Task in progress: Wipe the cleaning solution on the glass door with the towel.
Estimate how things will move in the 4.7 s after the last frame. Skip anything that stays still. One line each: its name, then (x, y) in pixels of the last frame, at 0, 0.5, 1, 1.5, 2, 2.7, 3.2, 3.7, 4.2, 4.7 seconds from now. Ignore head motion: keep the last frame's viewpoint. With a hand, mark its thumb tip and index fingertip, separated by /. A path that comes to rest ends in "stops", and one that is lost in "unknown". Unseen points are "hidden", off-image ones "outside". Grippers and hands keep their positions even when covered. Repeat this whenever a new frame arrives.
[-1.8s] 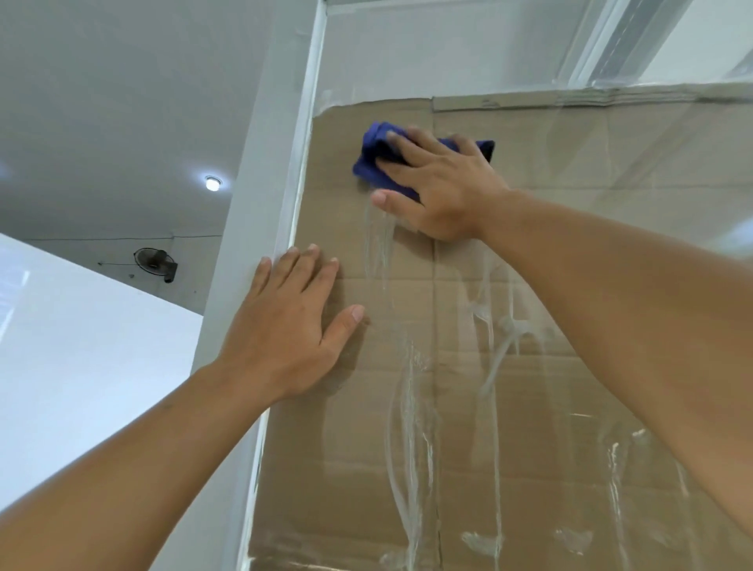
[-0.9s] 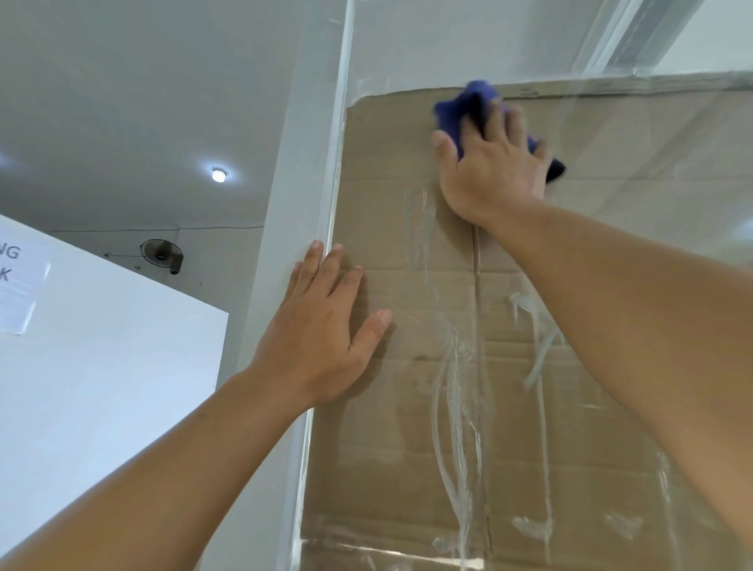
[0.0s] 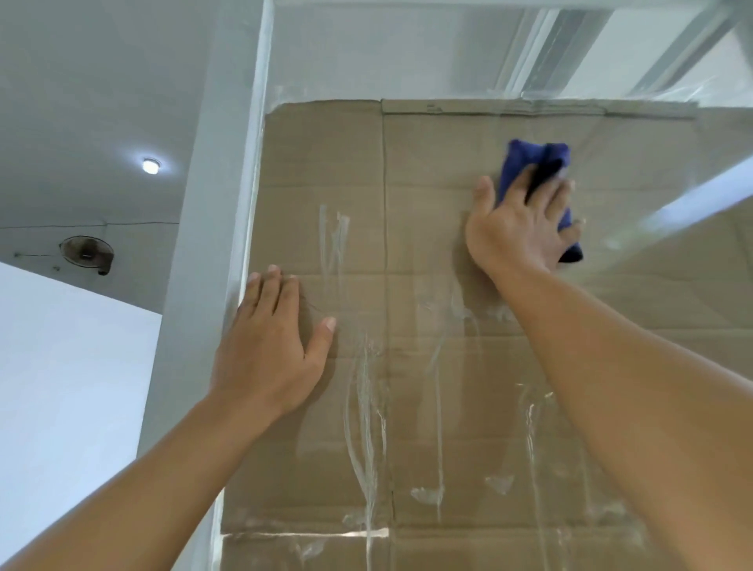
blue towel: (539, 182) (555, 197) (449, 199) (337, 261) (326, 231) (304, 222) (333, 241) (386, 263) (328, 329) (319, 372)
left hand: (325, 310)/(286, 266) (332, 316)/(287, 268) (324, 339)/(296, 279) (266, 336)/(233, 273) (256, 348)/(229, 275) (254, 349)/(227, 281) (240, 394)/(211, 314) (233, 425)/(202, 346) (241, 434)/(213, 353) (239, 440)/(218, 357)
right hand: (486, 183)/(529, 171) (499, 198)/(536, 183) (401, 226)/(425, 194) (322, 308)/(323, 268) (331, 263)/(331, 232) (313, 248)/(309, 228) (335, 272)/(343, 244) (356, 303)/(378, 267) (325, 380)/(330, 339) (337, 404)/(338, 378)

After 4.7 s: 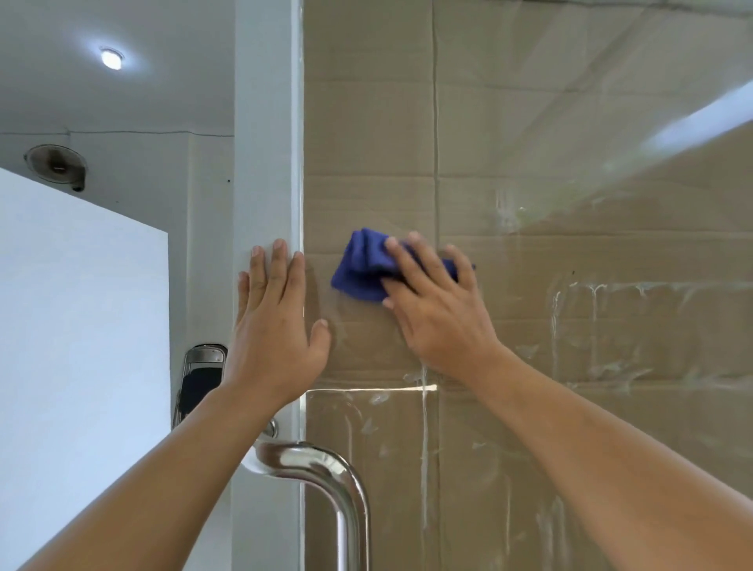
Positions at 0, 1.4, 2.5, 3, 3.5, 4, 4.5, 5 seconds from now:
blue towel: (376, 266) (455, 201) (615, 186) (602, 191) (580, 216) (607, 189) (717, 195) (749, 206)
left hand: (321, 317)/(292, 250) (362, 310)/(336, 246) (465, 274)/(433, 219) (495, 284)/(458, 230) (503, 279)/(464, 226) (537, 288)/(498, 234) (606, 279)/(565, 225) (672, 278)/(624, 223)
right hand: (395, 292)/(392, 272) (438, 233)/(441, 204) (583, 212)/(604, 186) (582, 223)/(581, 192) (593, 249)/(579, 231) (619, 232)/(603, 190) (691, 228)/(701, 185) (709, 225)/(727, 197)

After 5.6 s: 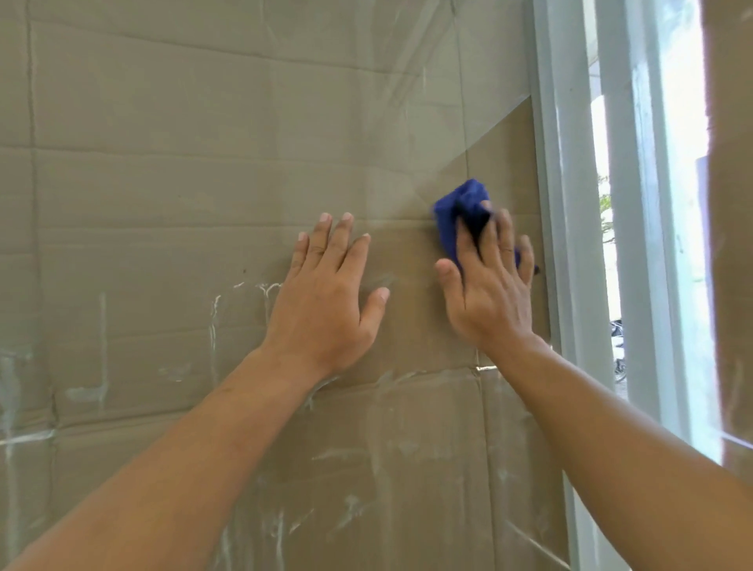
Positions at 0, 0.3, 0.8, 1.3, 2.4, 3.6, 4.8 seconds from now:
blue towel: (467, 219) (476, 248) (545, 275) (473, 284) (457, 284) (391, 271) (325, 258)
left hand: (384, 285)/(360, 228) (391, 287)/(362, 233) (393, 285)/(363, 233) (392, 286)/(362, 233) (348, 287)/(322, 233) (280, 301)/(249, 244) (211, 321)/(176, 259)
right hand: (448, 256)/(465, 216) (452, 294)/(470, 252) (500, 289)/(533, 277) (444, 329)/(473, 272) (444, 312)/(468, 270) (390, 300)/(402, 260) (330, 285)/(334, 247)

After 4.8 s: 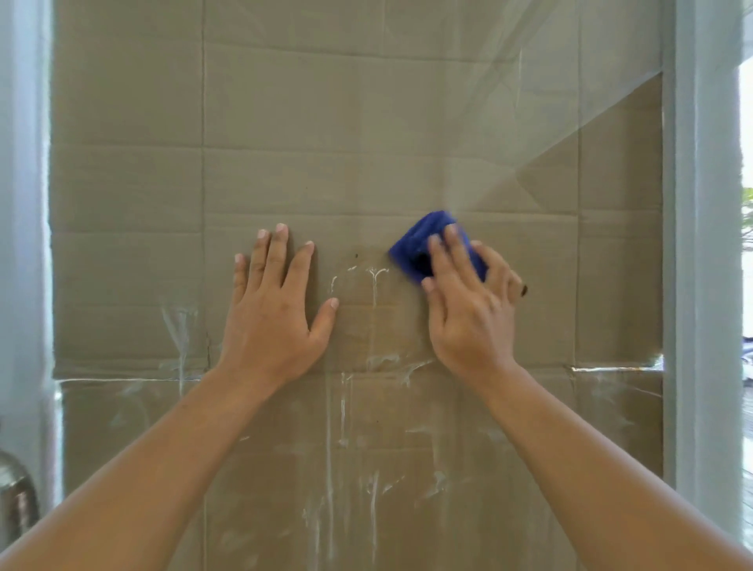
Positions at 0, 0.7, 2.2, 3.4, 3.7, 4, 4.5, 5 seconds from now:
blue towel: (431, 247) (447, 270) (391, 262) (283, 249) (210, 285) (171, 329) (239, 288) (243, 343)
left hand: (331, 299)/(303, 242) (310, 313)/(285, 253) (250, 314)/(245, 265) (129, 322)/(126, 265) (103, 331)/(105, 275) (93, 332)/(101, 278) (100, 328)/(102, 277) (134, 325)/(131, 277)
right hand: (434, 274)/(439, 237) (442, 297)/(458, 263) (394, 287)/(408, 252) (292, 278)/(299, 241) (238, 303)/(218, 268) (209, 337)/(171, 312) (259, 315)/(249, 279) (271, 362)/(244, 332)

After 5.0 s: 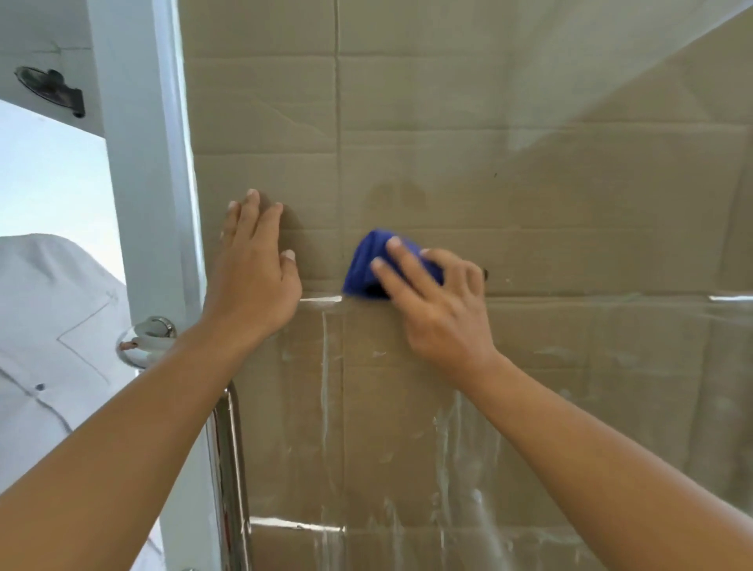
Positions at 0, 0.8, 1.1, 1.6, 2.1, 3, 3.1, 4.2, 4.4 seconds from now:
blue towel: (382, 266) (442, 297) (478, 270) (367, 317) (336, 252) (302, 368) (326, 332) (389, 359) (371, 386)
left hand: (283, 247)/(272, 199) (330, 255)/(295, 201) (328, 258)/(297, 204) (285, 255)/(278, 208) (227, 245)/(236, 195) (255, 268)/(246, 206) (256, 269)/(246, 205) (321, 297)/(301, 223) (351, 322)/(343, 249)
right hand: (408, 285)/(385, 254) (467, 326)/(452, 288) (475, 303)/(489, 264) (402, 328)/(373, 301) (356, 279)/(352, 242) (327, 372)/(296, 356) (355, 343)/(335, 317) (413, 379)/(401, 348) (403, 403)/(378, 377)

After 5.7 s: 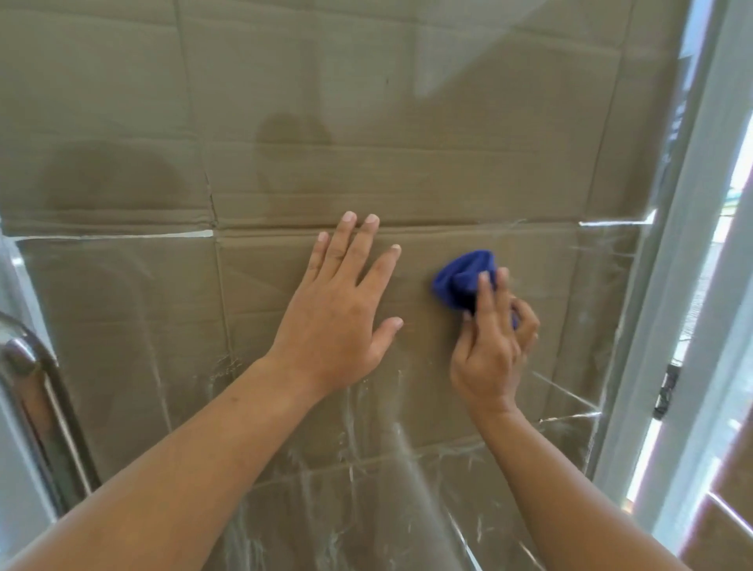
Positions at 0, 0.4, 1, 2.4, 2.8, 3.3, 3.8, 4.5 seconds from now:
blue towel: (468, 283) (524, 263) (488, 245) (600, 254) (574, 327) (587, 353) (588, 346) (553, 348)
left hand: (396, 318)/(388, 246) (430, 311)/(431, 241) (454, 297)/(455, 232) (525, 317)/(533, 264) (522, 336)/(534, 282) (516, 343)/(527, 289) (497, 352)/(505, 295) (414, 372)/(421, 306)
right hand: (478, 311)/(490, 274) (521, 294)/(542, 261) (502, 277)/(501, 237) (592, 285)/(615, 254) (564, 355)/(592, 327) (579, 378)/(610, 355) (569, 375)/(599, 350) (535, 372)/(565, 348)

